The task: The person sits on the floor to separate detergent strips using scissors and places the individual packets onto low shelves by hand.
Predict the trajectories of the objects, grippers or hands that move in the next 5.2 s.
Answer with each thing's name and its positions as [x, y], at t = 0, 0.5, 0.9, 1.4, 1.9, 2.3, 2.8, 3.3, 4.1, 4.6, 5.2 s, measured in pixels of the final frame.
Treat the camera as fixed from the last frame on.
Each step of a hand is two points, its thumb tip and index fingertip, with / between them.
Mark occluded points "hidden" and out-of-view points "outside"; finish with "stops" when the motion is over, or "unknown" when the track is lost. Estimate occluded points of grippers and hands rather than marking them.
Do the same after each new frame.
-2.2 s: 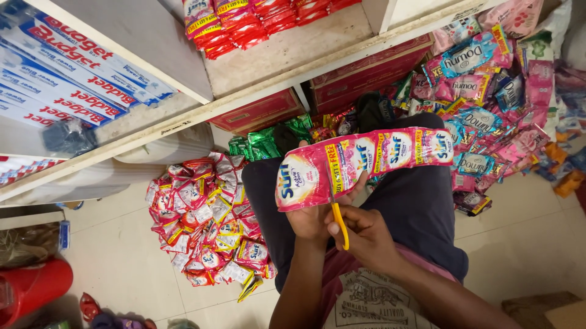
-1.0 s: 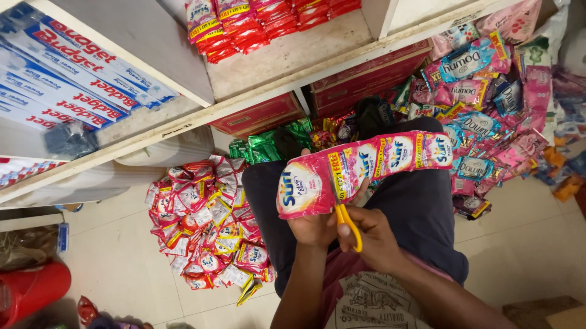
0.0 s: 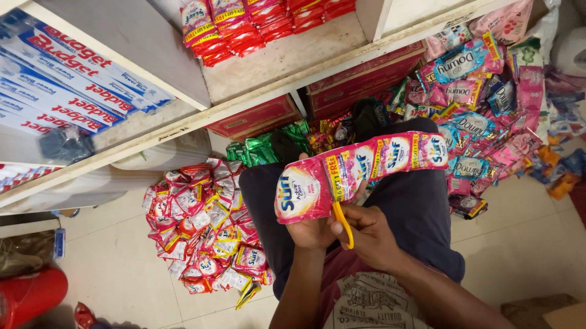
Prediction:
yellow-handled scissors: [338, 212] [339, 211] [338, 209] [339, 202] [338, 201] [340, 199] [345, 193] [359, 157] [350, 174] [323, 192] [309, 170]
left hand: [279, 193]/[306, 155] [285, 194]/[308, 159] [284, 192]/[307, 163] [282, 193]/[308, 162] [290, 195]/[310, 163] [291, 194]/[311, 168] [297, 193]/[313, 164] [273, 202]/[259, 199] [298, 203]/[296, 203] [302, 202]/[300, 199] [280, 157]/[276, 158]
right hand: [334, 224]/[330, 225] [334, 222]/[329, 220] [334, 219]/[329, 217] [336, 213]/[329, 213] [332, 213]/[327, 211] [337, 211]/[331, 214] [334, 206]/[335, 201] [352, 169]/[362, 158] [347, 184]/[353, 177] [318, 203]/[319, 186] [307, 182]/[304, 161]

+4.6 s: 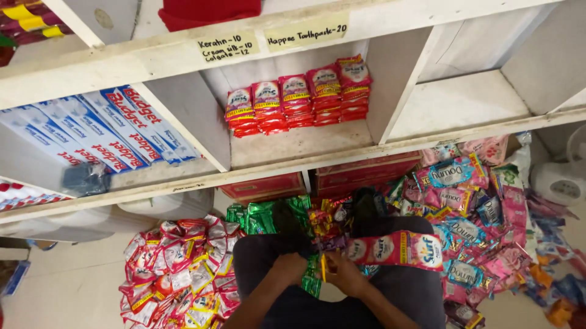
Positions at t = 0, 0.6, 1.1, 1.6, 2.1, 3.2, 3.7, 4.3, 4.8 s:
yellow-handled scissors: [323, 263] [315, 237] [335, 206] [393, 217] [408, 222] [405, 224] stops
pink Surf detergent packet: hidden [296, 254] [313, 231] [299, 239] [293, 98] [292, 89] [292, 89] hidden hidden
pink Surf detergent packet: hidden hidden hidden hidden hidden hidden [363, 283] [301, 99] [305, 101]
left hand: [299, 272]/[298, 269] [292, 219]/[288, 219] [302, 245]/[307, 221] [296, 231]/[298, 226] [288, 89]/[284, 83] [337, 207]/[329, 196] [355, 252]/[348, 238] [299, 86]/[296, 83] [304, 87]/[294, 80]
right hand: [317, 274]/[320, 256] [311, 248]/[311, 228] [329, 214]/[322, 210] [390, 221]/[390, 212] [400, 225]/[412, 219] [396, 227]/[408, 220] [394, 229]/[404, 221] stops

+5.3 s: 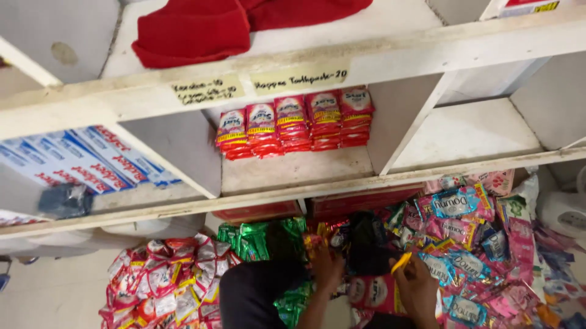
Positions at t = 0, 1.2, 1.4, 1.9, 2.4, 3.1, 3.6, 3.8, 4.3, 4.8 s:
yellow-handled scissors: [402, 261] outside outside outside stops
pink Surf detergent strip: [376, 292] [370, 273] [369, 274] [368, 274] [368, 276] [370, 276] stops
left hand: [340, 255]/[320, 238] [312, 268]/[331, 256] [316, 276]/[330, 259] [318, 277]/[342, 265] [321, 284]/[342, 269] [317, 287]/[345, 274] [318, 287]/[343, 274] [317, 287]/[341, 272] [319, 290]/[342, 275] [315, 291]/[340, 278]
right hand: [393, 263]/[405, 257] outside outside outside outside stops

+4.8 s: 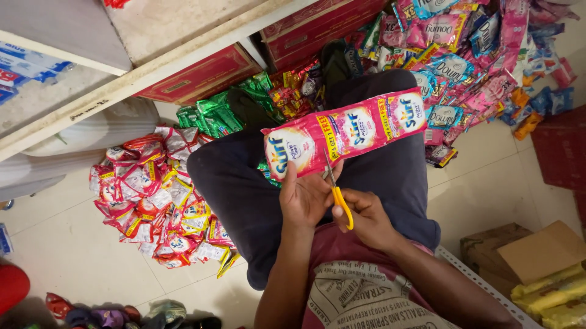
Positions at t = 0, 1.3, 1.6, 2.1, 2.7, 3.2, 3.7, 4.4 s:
yellow-handled scissors: [338, 196] [335, 190] [335, 188] [332, 186] [330, 184] [329, 192] [363, 103] [325, 135]
pink Surf detergent strip: [347, 131] [347, 136] [348, 136] [348, 138] [349, 139] [348, 137] [342, 141] [340, 163]
left hand: [285, 163]/[311, 140] [281, 167]/[312, 145] [281, 169]/[316, 145] [280, 167]/[307, 144] [279, 167]/[306, 144] [276, 164]/[305, 151] [270, 167]/[293, 146] [250, 175]/[268, 157]
right hand: [334, 210]/[328, 207] [330, 203]/[325, 202] [331, 199]/[325, 199] [329, 196]/[324, 197] [326, 192]/[320, 192] [326, 200]/[321, 199] [356, 118]/[366, 101] [319, 147]/[326, 131]

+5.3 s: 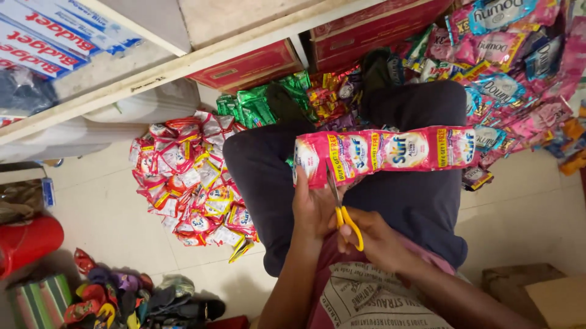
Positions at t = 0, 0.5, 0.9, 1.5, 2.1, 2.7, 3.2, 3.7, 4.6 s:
yellow-handled scissors: [342, 216] [342, 195] [339, 193] [322, 193] [319, 194] [321, 189] [320, 188] [320, 187] [318, 182]
pink Surf detergent packet: [310, 161] [318, 163] [314, 164] [295, 170] [292, 173] [294, 172] [295, 174] stops
left hand: [296, 168]/[323, 147] [301, 178]/[330, 174] [299, 177]/[328, 172] [285, 181]/[309, 174] [282, 183]/[308, 168] [286, 183]/[311, 169] [286, 185]/[314, 177] [287, 186]/[316, 180] [286, 185]/[313, 175]
right hand: [340, 226]/[331, 229] [336, 205]/[330, 204] [334, 204]/[328, 203] [319, 203]/[312, 200] [314, 204]/[307, 206] [316, 201]/[314, 205] [316, 197]/[307, 198] [314, 198]/[312, 204] [314, 193]/[308, 195]

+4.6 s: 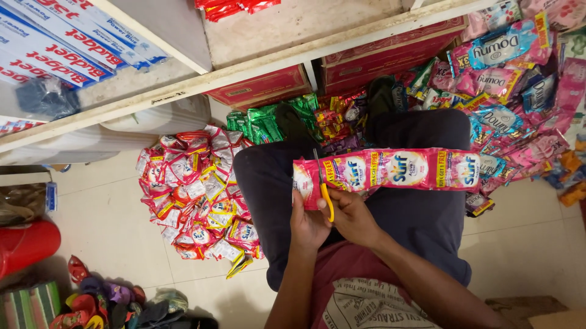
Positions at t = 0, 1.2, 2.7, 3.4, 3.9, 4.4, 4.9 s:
yellow-handled scissors: [324, 192] [339, 189] [430, 133] [433, 133] [427, 126] [431, 128] [449, 161]
pink Surf detergent packet: [307, 183] [314, 176] outside outside stops
left hand: [293, 194]/[319, 185] [321, 211]/[322, 200] outside outside unknown
right hand: [320, 202]/[314, 204] [347, 190]/[343, 171] [422, 142]/[432, 130] [426, 142]/[434, 127] [417, 133]/[430, 121] [421, 135]/[434, 120] [436, 167]/[434, 162]

